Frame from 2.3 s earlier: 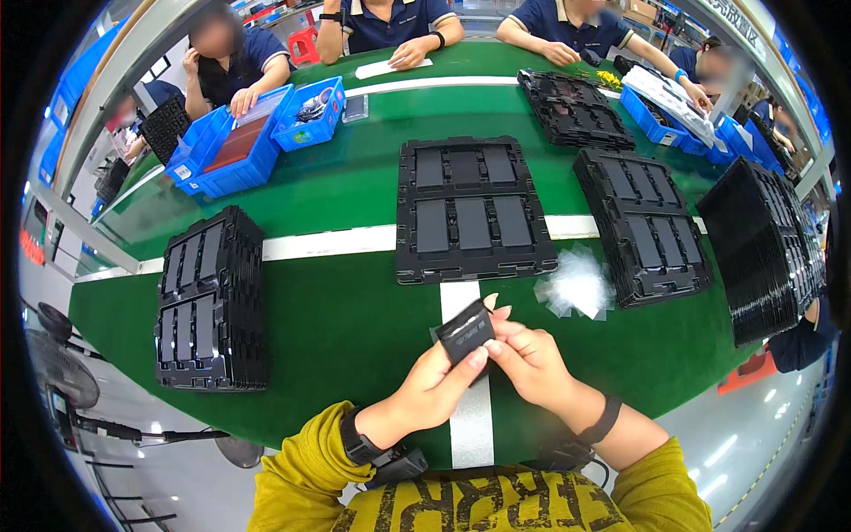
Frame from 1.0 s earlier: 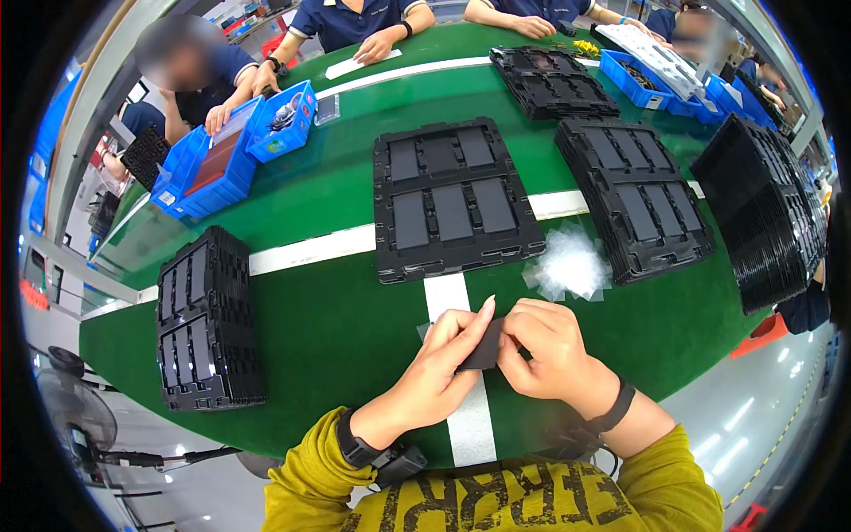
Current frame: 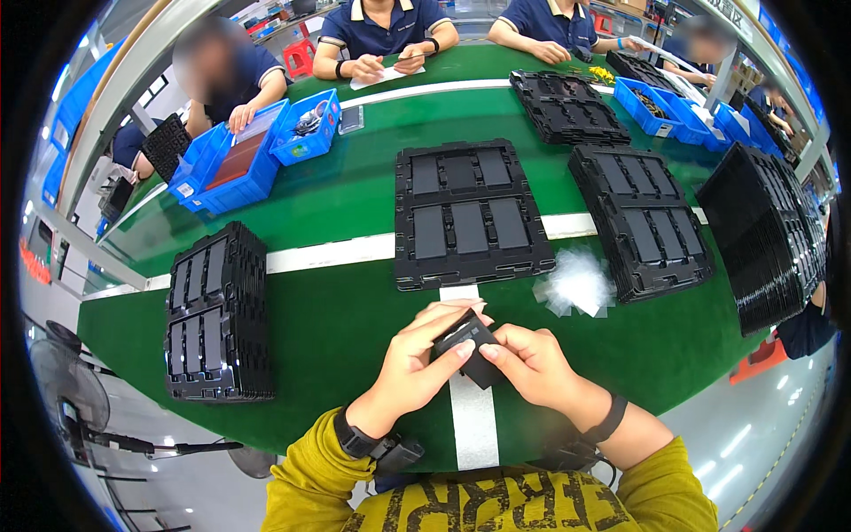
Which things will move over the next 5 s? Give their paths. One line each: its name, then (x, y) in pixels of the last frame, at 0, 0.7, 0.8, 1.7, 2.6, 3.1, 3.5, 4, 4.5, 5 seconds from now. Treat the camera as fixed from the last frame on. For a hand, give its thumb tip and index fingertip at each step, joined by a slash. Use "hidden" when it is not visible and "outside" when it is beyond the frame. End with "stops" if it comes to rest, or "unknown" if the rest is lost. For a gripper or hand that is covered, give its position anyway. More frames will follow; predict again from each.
black flat battery: (472, 350) (482, 357) (483, 356) (480, 354) (495, 359) (494, 361) (493, 359) (473, 368) (482, 367) (476, 370)
left hand: (465, 343)/(479, 308) (464, 344)/(477, 315) (466, 343)/(477, 313) (427, 304)/(475, 313) (458, 358)/(516, 323) (448, 350)/(518, 332) (447, 348)/(512, 322) (462, 333)/(500, 348) (470, 344)/(499, 339) (464, 349)/(460, 359)
right hand: (484, 350)/(489, 357) (486, 358)/(498, 360) (486, 357)/(499, 359) (491, 348)/(482, 363) (500, 363)/(503, 363) (497, 365)/(498, 361) (497, 365)/(501, 362) (488, 367)/(490, 362) stops

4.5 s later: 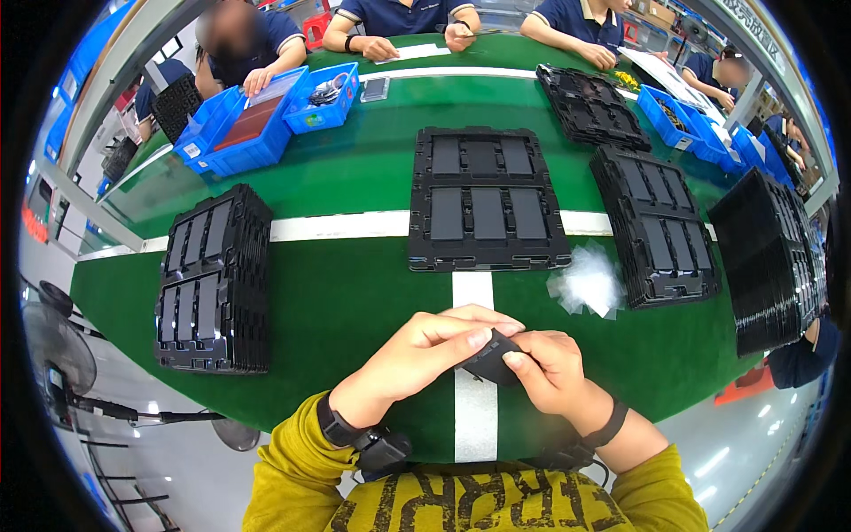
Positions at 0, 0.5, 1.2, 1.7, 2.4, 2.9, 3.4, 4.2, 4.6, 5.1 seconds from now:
black flat battery: (493, 358) (485, 360) (506, 338) (491, 356) (525, 354) (490, 340) (478, 352) (461, 365) (452, 363) (454, 373)
left hand: (486, 333)/(513, 330) (476, 337)/(470, 347) (479, 340)/(494, 305) (480, 334)/(480, 332) (498, 366)/(498, 272) (475, 335)/(480, 304) (478, 350)/(486, 320) (492, 378)/(485, 290) (494, 351)/(455, 294) (496, 334)/(472, 301)
right hand: (505, 356)/(505, 354) (499, 357)/(507, 358) (521, 335)/(518, 338) (497, 354)/(503, 354) (527, 326)/(510, 365) (500, 361)/(508, 345) (497, 358)/(506, 344) (501, 378)/(477, 384) (504, 357)/(484, 365) (504, 345)/(491, 356)

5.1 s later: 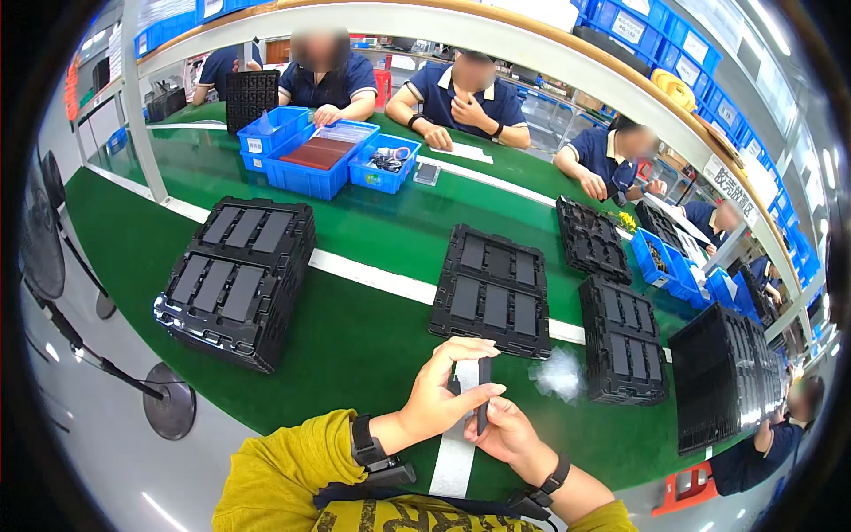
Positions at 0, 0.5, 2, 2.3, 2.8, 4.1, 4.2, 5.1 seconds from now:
black flat battery: (484, 392) (485, 389) (498, 259) stops
small black adhesive strip: (455, 386) (455, 386) (455, 386) (455, 386) (455, 386) (483, 393) (485, 394) (469, 397)
left hand: (494, 389)/(486, 358) (492, 388)/(482, 349) (470, 348)/(464, 345) (472, 347)/(466, 346) (457, 324)/(455, 338) (484, 392)/(476, 392) (481, 384)/(475, 386) (457, 383)/(453, 370)
right hand: (491, 404)/(480, 409) (491, 405)/(479, 413) (511, 265)/(515, 264) (518, 273)/(522, 266) (469, 418)/(461, 365) (490, 389)/(502, 383) (495, 386)/(503, 382) (583, 348)/(581, 347)

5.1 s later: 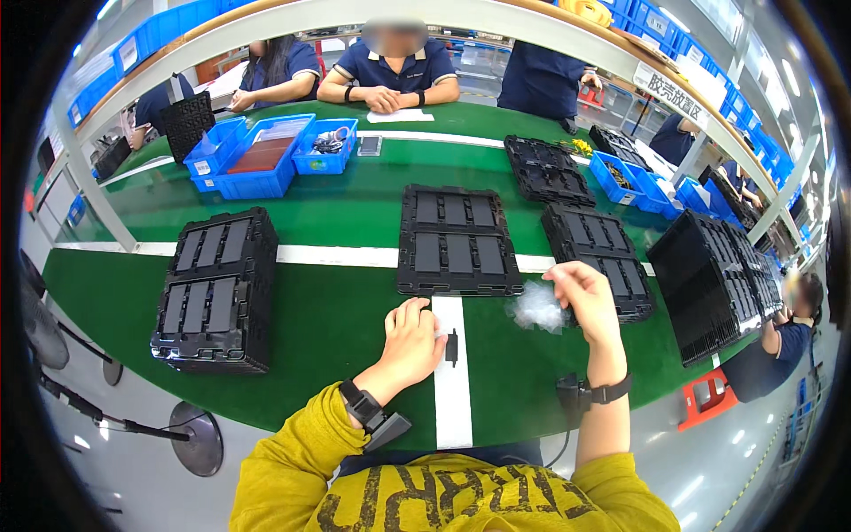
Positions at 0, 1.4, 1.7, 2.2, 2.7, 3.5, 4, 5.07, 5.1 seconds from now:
black flat battery: (427, 207) (427, 207) (427, 207) (427, 207) (427, 207) (436, 214) (434, 206) (455, 305) (455, 306)
left hand: (441, 338)/(434, 326) (540, 425)/(533, 415) (511, 431)/(502, 432) (456, 337)/(475, 333) (418, 312)/(429, 303) (399, 302)/(399, 331) (382, 294)/(402, 323) (431, 271)/(476, 284) (431, 274)/(474, 286)
right hand: (552, 277)/(551, 277) (536, 276)/(534, 260) (547, 274)/(547, 256) (539, 279)/(538, 262) (477, 228)/(475, 227) (437, 228)/(460, 217) (441, 203)/(444, 193) (457, 323)/(448, 334) (457, 326)/(449, 338)

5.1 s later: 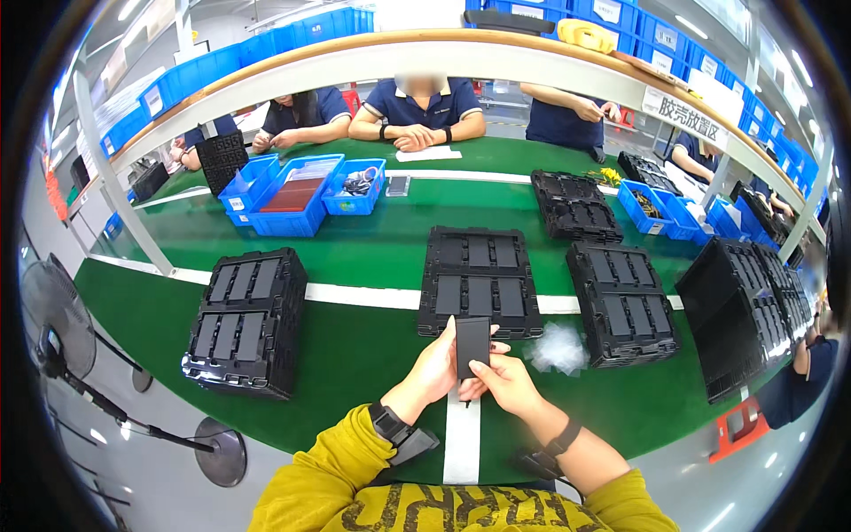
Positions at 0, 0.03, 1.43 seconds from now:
left hand: (450, 314)/(494, 326) (449, 316)/(493, 328) (447, 325)/(474, 321)

